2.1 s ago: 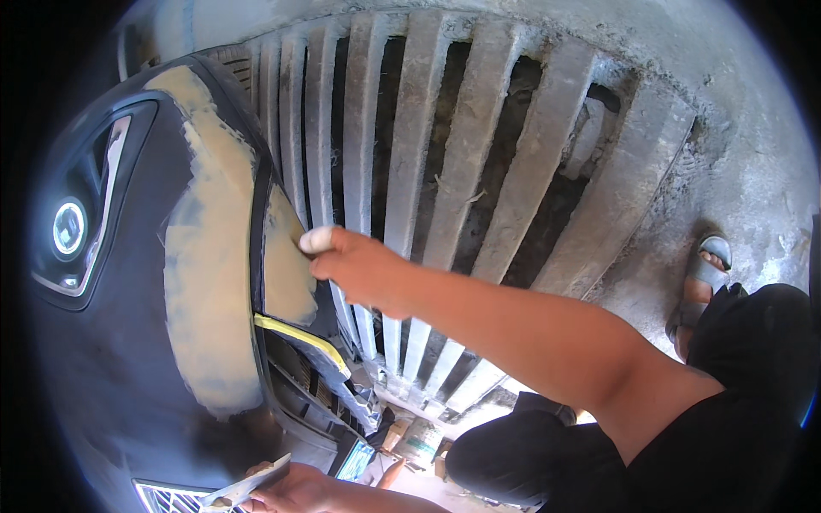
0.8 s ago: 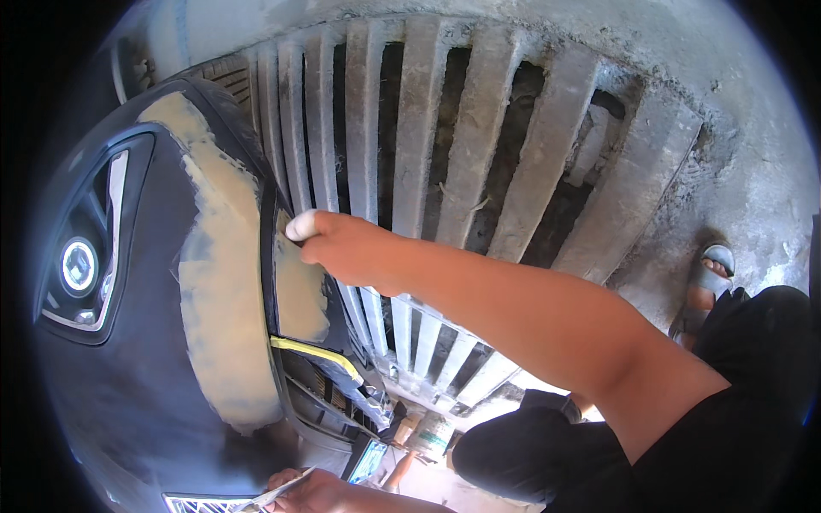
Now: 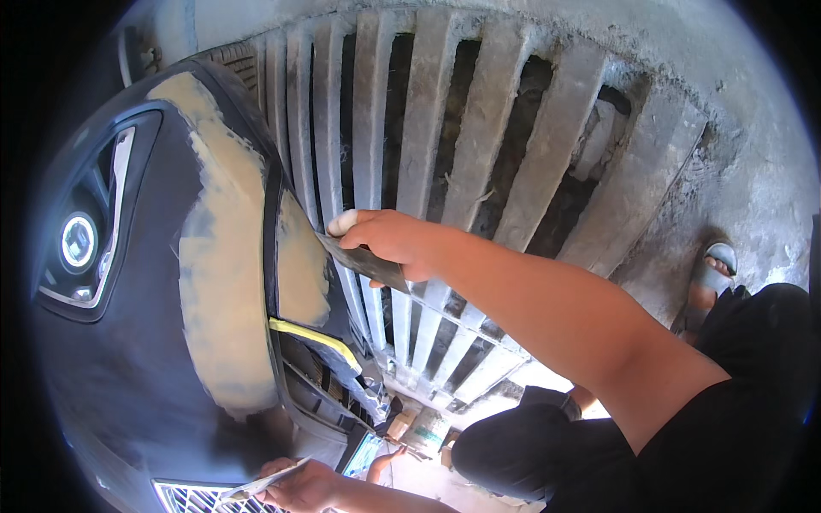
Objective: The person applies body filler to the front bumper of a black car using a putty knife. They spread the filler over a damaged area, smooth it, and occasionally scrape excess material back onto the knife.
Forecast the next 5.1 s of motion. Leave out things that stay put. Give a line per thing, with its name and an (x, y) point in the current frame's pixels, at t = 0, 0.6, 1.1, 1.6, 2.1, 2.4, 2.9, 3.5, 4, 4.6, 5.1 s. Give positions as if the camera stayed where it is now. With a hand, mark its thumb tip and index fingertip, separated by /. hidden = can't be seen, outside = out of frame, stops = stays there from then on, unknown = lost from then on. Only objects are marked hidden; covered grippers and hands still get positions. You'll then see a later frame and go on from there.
metal scraper plate loaded with filler: (264, 482) (266, 476) (273, 472) (353, 417) (286, 394) (307, 396) (304, 374) (424, 259) (615, 334) (592, 340) (598, 347)
flat metal putty spreader: (363, 262) (344, 243) (342, 245) (369, 302) (377, 343) (400, 265) (359, 300) (540, 302) (659, 403) (623, 406) (628, 408)
left hand: (271, 489)/(256, 477) (272, 490)/(250, 473) (275, 483)/(259, 474) (355, 434)/(331, 420) (296, 418)/(279, 403) (315, 419)/(296, 406) (316, 397)/(300, 388) (401, 372)/(364, 336) (336, 313)/(318, 256) (344, 282)/(324, 229) (336, 266)/(317, 216)
right hand: (340, 244)/(330, 234) (343, 261)/(330, 238) (342, 264)/(334, 238) (388, 316)/(363, 289) (410, 356)/(360, 342) (407, 276)/(368, 224) (398, 314)/(357, 274) (546, 305)/(543, 240) (662, 402)/(687, 350) (629, 403)/(643, 370) (637, 405)/(649, 375)

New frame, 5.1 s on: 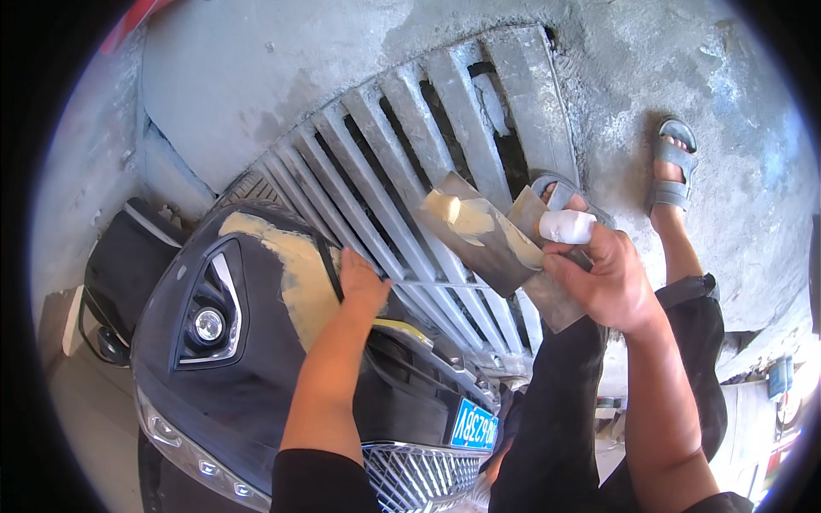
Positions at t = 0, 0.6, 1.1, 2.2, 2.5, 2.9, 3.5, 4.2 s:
metal scraper plate loaded with filler: (480, 235) (492, 247) (486, 256) (545, 315) (571, 393) outside outside outside
flat metal putty spreader: (546, 264) (560, 278) (551, 283) (612, 340) (654, 414) outside outside outside
left hand: (388, 281)/(363, 257) (426, 343)/(403, 308) (405, 329)/(374, 295) (474, 325)/(457, 316) (546, 382)/(546, 377) (596, 488)/(605, 468) outside outside
right hand: (553, 259)/(550, 235) (569, 271)/(565, 253) (559, 275)/(555, 259) (617, 332)/(615, 310) (664, 403)/(659, 380) outside outside outside

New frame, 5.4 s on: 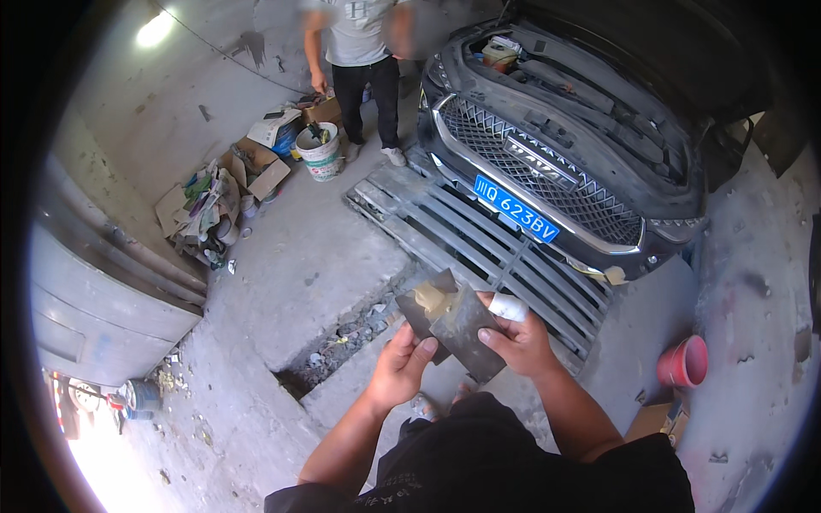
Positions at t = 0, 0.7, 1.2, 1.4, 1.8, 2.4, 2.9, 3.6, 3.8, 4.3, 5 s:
metal scraper plate loaded with filler: (430, 308) (411, 263) (394, 303) (358, 324) (328, 345) (302, 348) (312, 349) (291, 345) (302, 336) (318, 326) (295, 328)
flat metal putty spreader: (471, 333) (451, 284) (435, 241) (366, 294) (344, 308) (384, 300) (349, 362) (382, 340) (366, 372) (355, 317) (430, 337)
left hand: (431, 343)/(434, 313) (416, 297)/(418, 277) (382, 313)/(383, 293) (348, 326)/(355, 305) (319, 349)/(323, 329) (298, 356)/(294, 340) (306, 358)/(300, 344) (288, 355)/(285, 338) (300, 347)/(298, 330) (310, 332)/(307, 314) (287, 333)/(281, 318)
right hand: (482, 333)/(478, 298) (456, 279)/(444, 245) (453, 248)/(441, 224) (406, 309)/(371, 307) (370, 327)/(338, 319) (391, 297)/(377, 278) (352, 357)/(341, 331) (385, 335)/(380, 299) (362, 362)/(349, 327) (369, 338)/(359, 295) (431, 354)/(434, 333)

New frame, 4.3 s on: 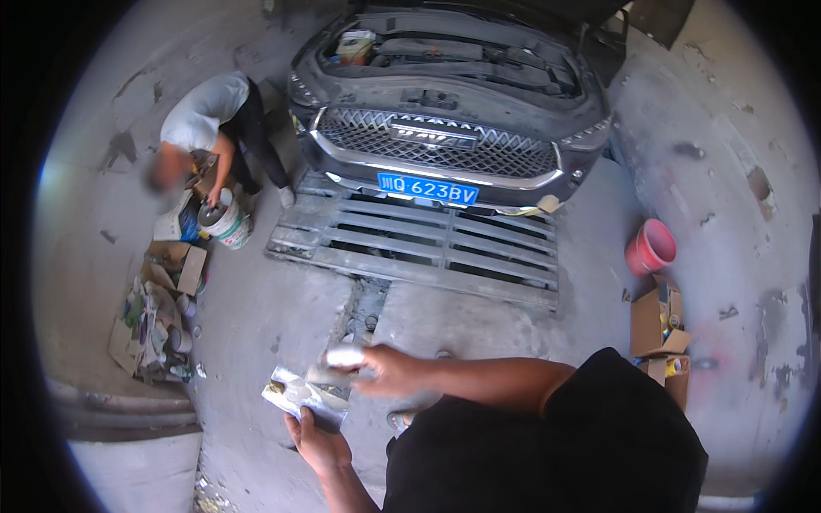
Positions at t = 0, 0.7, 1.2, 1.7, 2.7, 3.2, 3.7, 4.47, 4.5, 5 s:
metal scraper plate loaded with filler: (305, 399) (287, 410) (287, 438) (274, 453) (254, 481) outside (192, 495) (137, 420) (136, 417) (120, 389)
flat metal putty spreader: (333, 376) (409, 350) (480, 352) (449, 344) hidden hidden hidden hidden hidden hidden
left hand: (302, 409)/(290, 392) (283, 419)/(269, 407) (289, 449)/(275, 436) (276, 462)/(266, 452) (258, 488)/(253, 485) outside (195, 500)/(192, 497) (136, 428)/(136, 424) (134, 424)/(134, 419) (118, 393)/(119, 385)
right hand: (357, 388)/(325, 354) (418, 365)/(410, 345) (480, 363)/(487, 349) (449, 356)/(456, 343) (335, 334)/(333, 324) (296, 361)/(295, 351) (306, 370)/(307, 365) (256, 367)/(265, 359) (266, 373)/(276, 365) (246, 411)/(260, 409)

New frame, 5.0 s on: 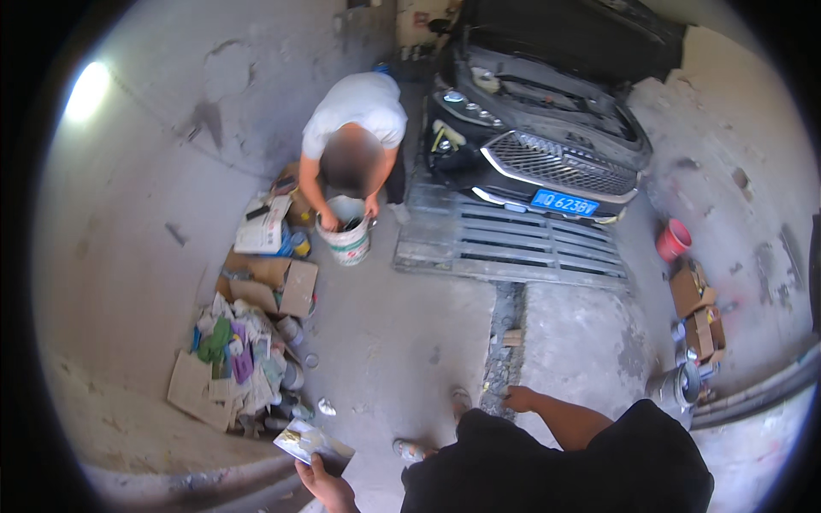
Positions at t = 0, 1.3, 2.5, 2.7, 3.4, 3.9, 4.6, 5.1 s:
metal scraper plate loaded with filler: (314, 449) (365, 408) (376, 414) (375, 413) (377, 417) (376, 415) stops
left hand: (314, 456)/(306, 443) (364, 414)/(355, 400) (375, 420)/(369, 410) (374, 420)/(368, 410) (376, 423)/(370, 414) (375, 421)/(369, 411) stops

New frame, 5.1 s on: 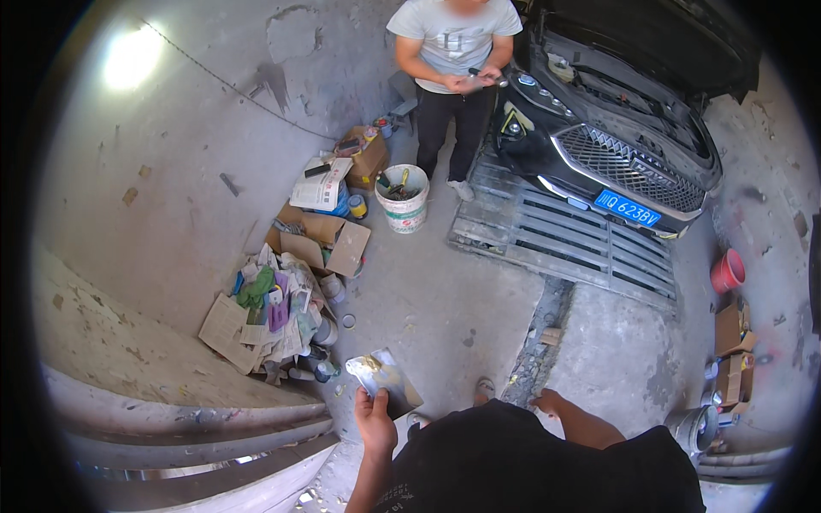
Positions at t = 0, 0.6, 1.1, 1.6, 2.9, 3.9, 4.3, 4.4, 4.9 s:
metal scraper plate loaded with filler: (384, 382) (349, 387) (355, 324) (385, 236) (458, 75) (431, 54) (441, 51) (447, 52) (472, 65)
flat metal putty spreader: hidden hidden hidden (516, 299) (475, 69) (466, 51) (463, 53) (467, 57) (474, 71)
left hand: (381, 390)/(377, 380) (348, 395)/(345, 384) (352, 330)/(351, 321) (380, 242)/(381, 234) (455, 76)/(457, 75) (428, 54)/(429, 53) (438, 51)/(440, 51) (445, 51)/(446, 52) (469, 63)/(472, 65)
right hand: (526, 403)/(535, 399) (513, 411)/(521, 406) (514, 389)/(512, 387) (509, 296)/(514, 295) (476, 75)/(472, 69) (470, 51)/(470, 50) (465, 52)/(467, 54) (469, 55)/(471, 58) (471, 70)/(479, 73)

